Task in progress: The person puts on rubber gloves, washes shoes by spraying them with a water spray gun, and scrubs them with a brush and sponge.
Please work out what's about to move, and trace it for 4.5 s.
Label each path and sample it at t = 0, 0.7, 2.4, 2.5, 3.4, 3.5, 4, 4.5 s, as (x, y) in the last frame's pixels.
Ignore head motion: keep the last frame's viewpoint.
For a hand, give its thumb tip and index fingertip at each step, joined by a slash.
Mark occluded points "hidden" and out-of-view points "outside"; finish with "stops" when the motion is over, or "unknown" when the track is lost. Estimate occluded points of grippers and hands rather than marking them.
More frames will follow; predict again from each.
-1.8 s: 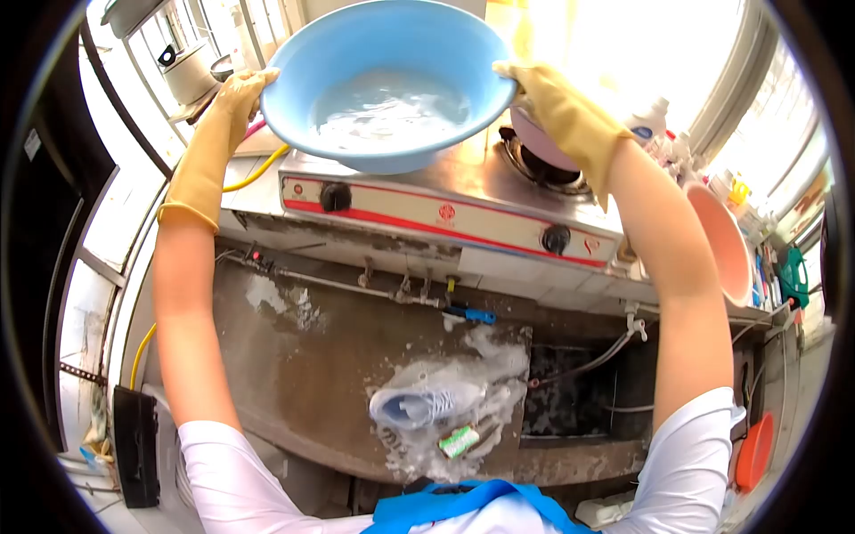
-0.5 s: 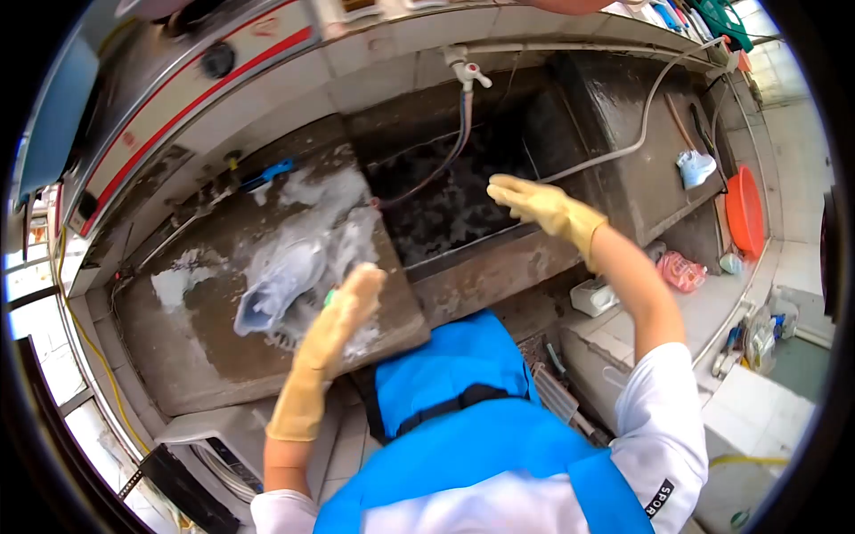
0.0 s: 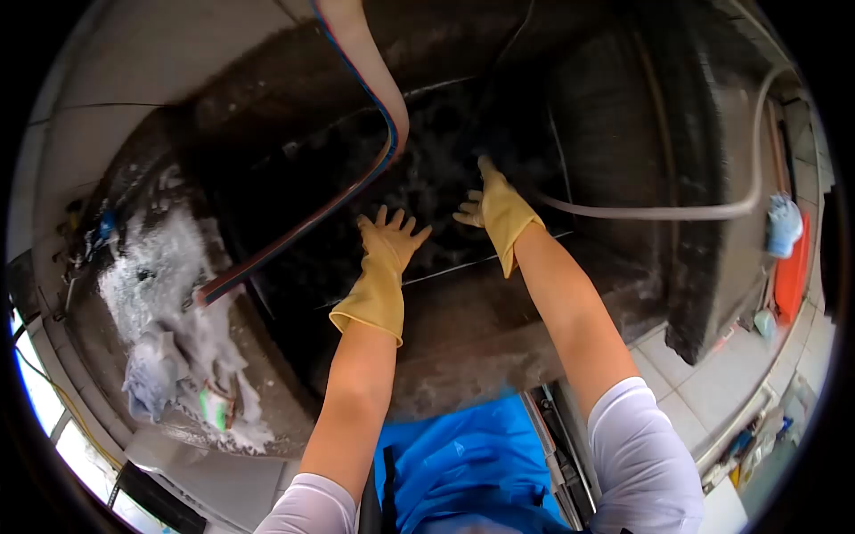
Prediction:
left hand: (360, 213)/(386, 203) (393, 222)/(387, 210) (343, 346)/(282, 235) (372, 364)/(330, 281) unknown
right hand: (482, 155)/(482, 176) (425, 194)/(439, 179) (788, 222)/(711, 160) (598, 259)/(608, 216) unknown

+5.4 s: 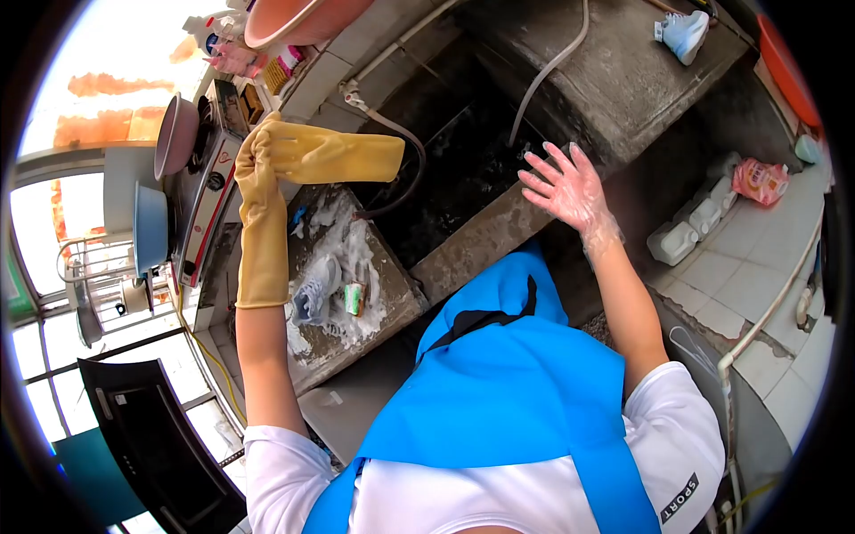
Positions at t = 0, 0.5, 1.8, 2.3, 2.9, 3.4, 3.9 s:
left hand: (262, 133)/(269, 117) (269, 135)/(275, 121) (264, 141)/(269, 126) (277, 141)/(278, 124) (259, 132)/(272, 116) (333, 176)/(321, 167) (437, 261)/(434, 254)
right hand: (574, 145)/(543, 145) (578, 150)/(548, 150) (582, 152)/(555, 151) (572, 153)/(547, 154) (440, 143)/(439, 162) (398, 157)/(397, 158) (455, 264)/(459, 252)

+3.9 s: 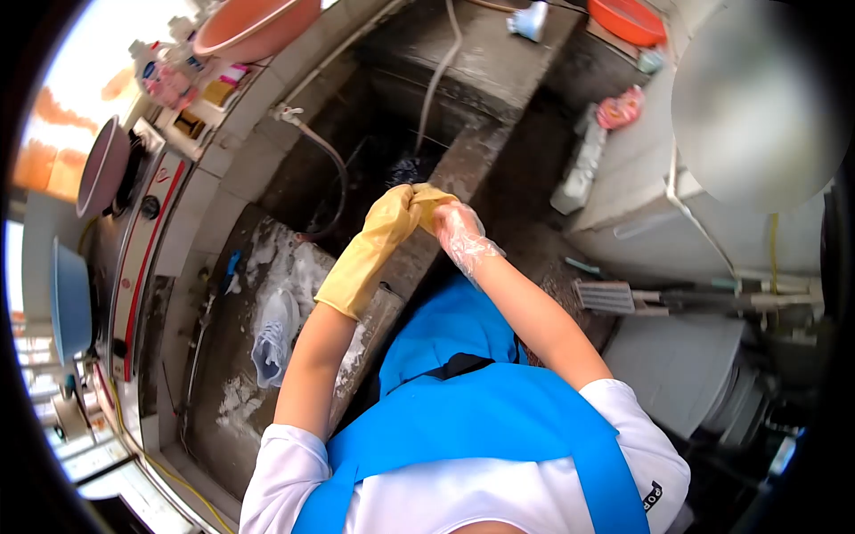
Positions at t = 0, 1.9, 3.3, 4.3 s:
light blue and white sneaker: (275, 336) hidden (274, 326) (455, 28)
left hand: (419, 203)/(412, 202) (646, 438)/(642, 433) (278, 364)/(272, 364) (457, 11)/(452, 19)
right hand: (432, 208)/(432, 197) (666, 373)/(660, 360) (644, 294)/(635, 296) (639, 33)/(642, 35)

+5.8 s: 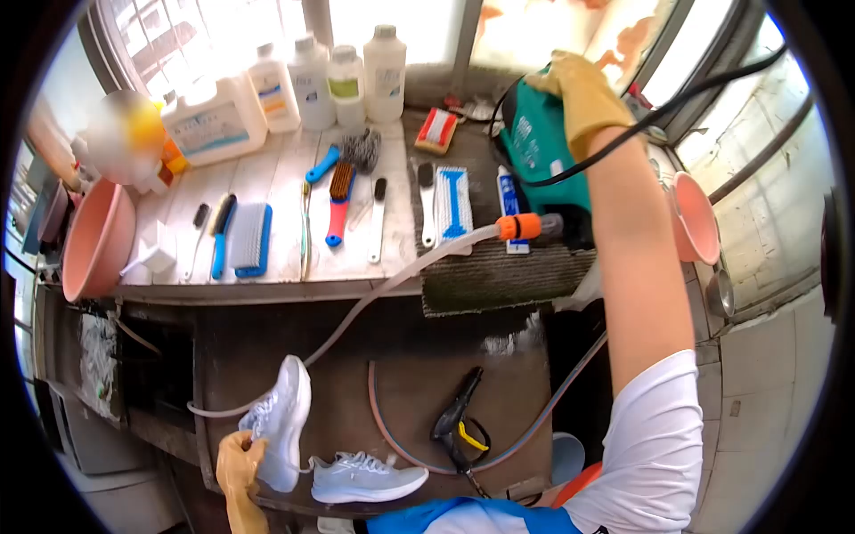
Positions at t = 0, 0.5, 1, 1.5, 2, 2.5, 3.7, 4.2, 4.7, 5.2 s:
light blue and white sneaker: (281, 422) (269, 412) (277, 438) (262, 492) (401, 447) (515, 355) (513, 354) (517, 359) (516, 370) (519, 368)
black spray gun with yellow trigger: (457, 421) (457, 421) (457, 421) (462, 414) (604, 490) (586, 495) (526, 507) (543, 501) (521, 515) (538, 514)
left hand: (262, 443)/(255, 449) (251, 438)/(246, 440) (257, 459)/(253, 452) (244, 501)/(239, 497) (390, 447)/(378, 439) (535, 354)/(523, 347) (532, 364)/(521, 349) (529, 367)/(520, 351) (527, 377)/(520, 363) (522, 376)/(517, 360)
right hand: (524, 68)/(554, 47) (539, 90)/(556, 58) (535, 342)/(558, 294) (463, 448)/(480, 425) (583, 504)/(586, 499) (570, 520)/(569, 515) outside/(528, 512) (532, 531)/(536, 512) outside/(516, 527) outside/(531, 524)

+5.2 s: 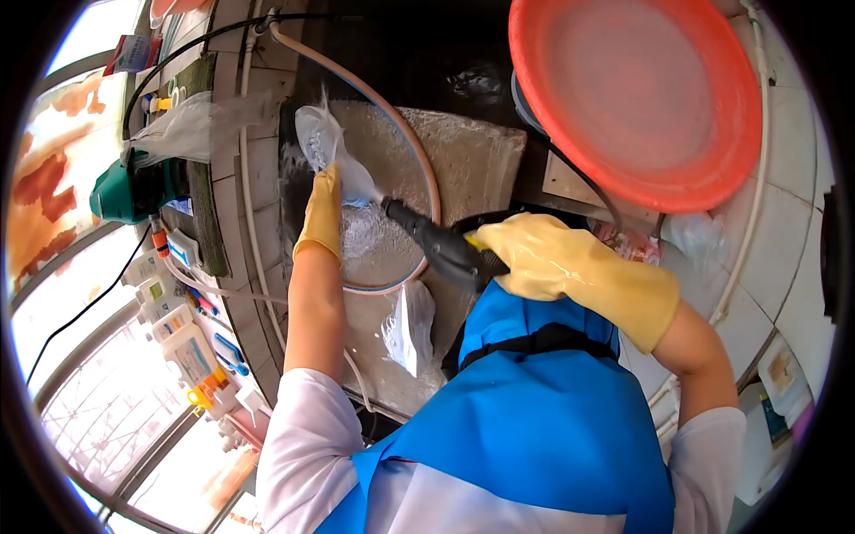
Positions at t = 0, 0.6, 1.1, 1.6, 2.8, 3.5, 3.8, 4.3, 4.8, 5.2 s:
light blue and white sneaker: (331, 155) (333, 157) (336, 155) (334, 143) (332, 144) (341, 153) (338, 159) (310, 179) (318, 172) (317, 175)
black spray gun with yellow trigger: (441, 246) (432, 205) (424, 193) (405, 193) (405, 220) (424, 245) (408, 199) (381, 209) (377, 244) (370, 211)
left hand: (335, 157)/(330, 151) (334, 190)/(329, 176) (338, 179)/(329, 179) (352, 167)/(341, 165) (322, 160)/(331, 154) (343, 168)/(334, 169) (321, 173)/(333, 169) (320, 173)/(329, 178) (337, 168)/(337, 174) (339, 173)/(334, 177)
right hand: (508, 279)/(480, 248) (495, 242)/(473, 217) (481, 233)/(455, 193) (467, 244)/(435, 195) (460, 256)/(440, 223) (480, 267)/(461, 236) (461, 234)/(445, 197) (435, 252)/(409, 211) (436, 263)/(407, 227) (424, 256)/(403, 217)

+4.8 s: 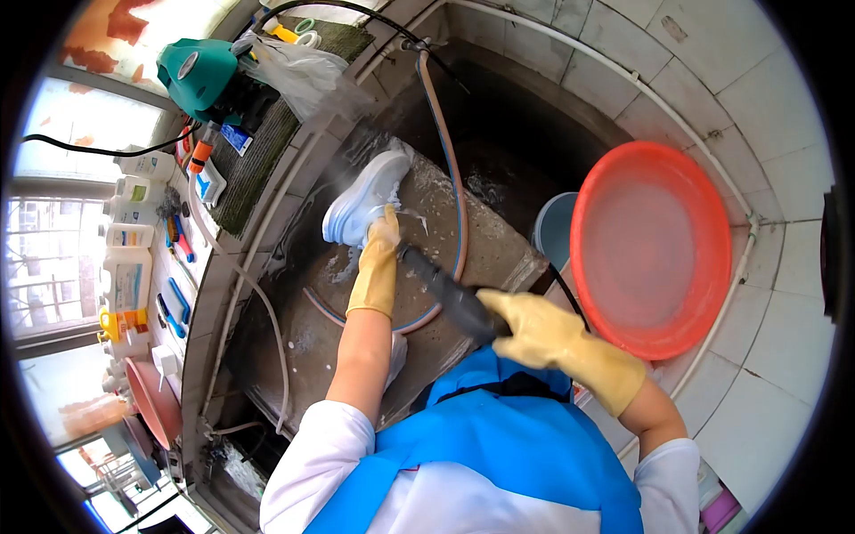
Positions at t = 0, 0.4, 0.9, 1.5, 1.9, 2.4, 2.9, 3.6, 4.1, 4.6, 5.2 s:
light blue and white sneaker: (365, 198) (368, 201) (357, 211) (352, 217) (351, 218) (343, 224) (355, 215) (350, 222) (345, 223) stops
black spray gun with yellow trigger: (454, 296) (466, 269) (441, 299) (447, 292) (438, 295) (431, 296) (440, 276) (427, 290) (430, 285) (422, 280) (416, 299)
left hand: (387, 205)/(377, 209) (392, 212)/(377, 210) (384, 226)/(371, 216) (381, 234)/(373, 231) (377, 235)/(367, 226) (340, 232)/(356, 239) (328, 228)/(344, 228) (336, 222)/(343, 224) (351, 236)/(338, 243) (334, 233)/(326, 241) (329, 220)/(333, 226)
right hand: (501, 330)/(483, 295) (498, 322)/(484, 286) (490, 337)/(469, 301) (496, 325)/(475, 290) (486, 326)/(469, 295) (477, 325)/(460, 295) (478, 315)/(464, 288) (471, 317)/(457, 286) (470, 323)/(460, 298) (464, 312)/(451, 286) (463, 333)/(448, 307)

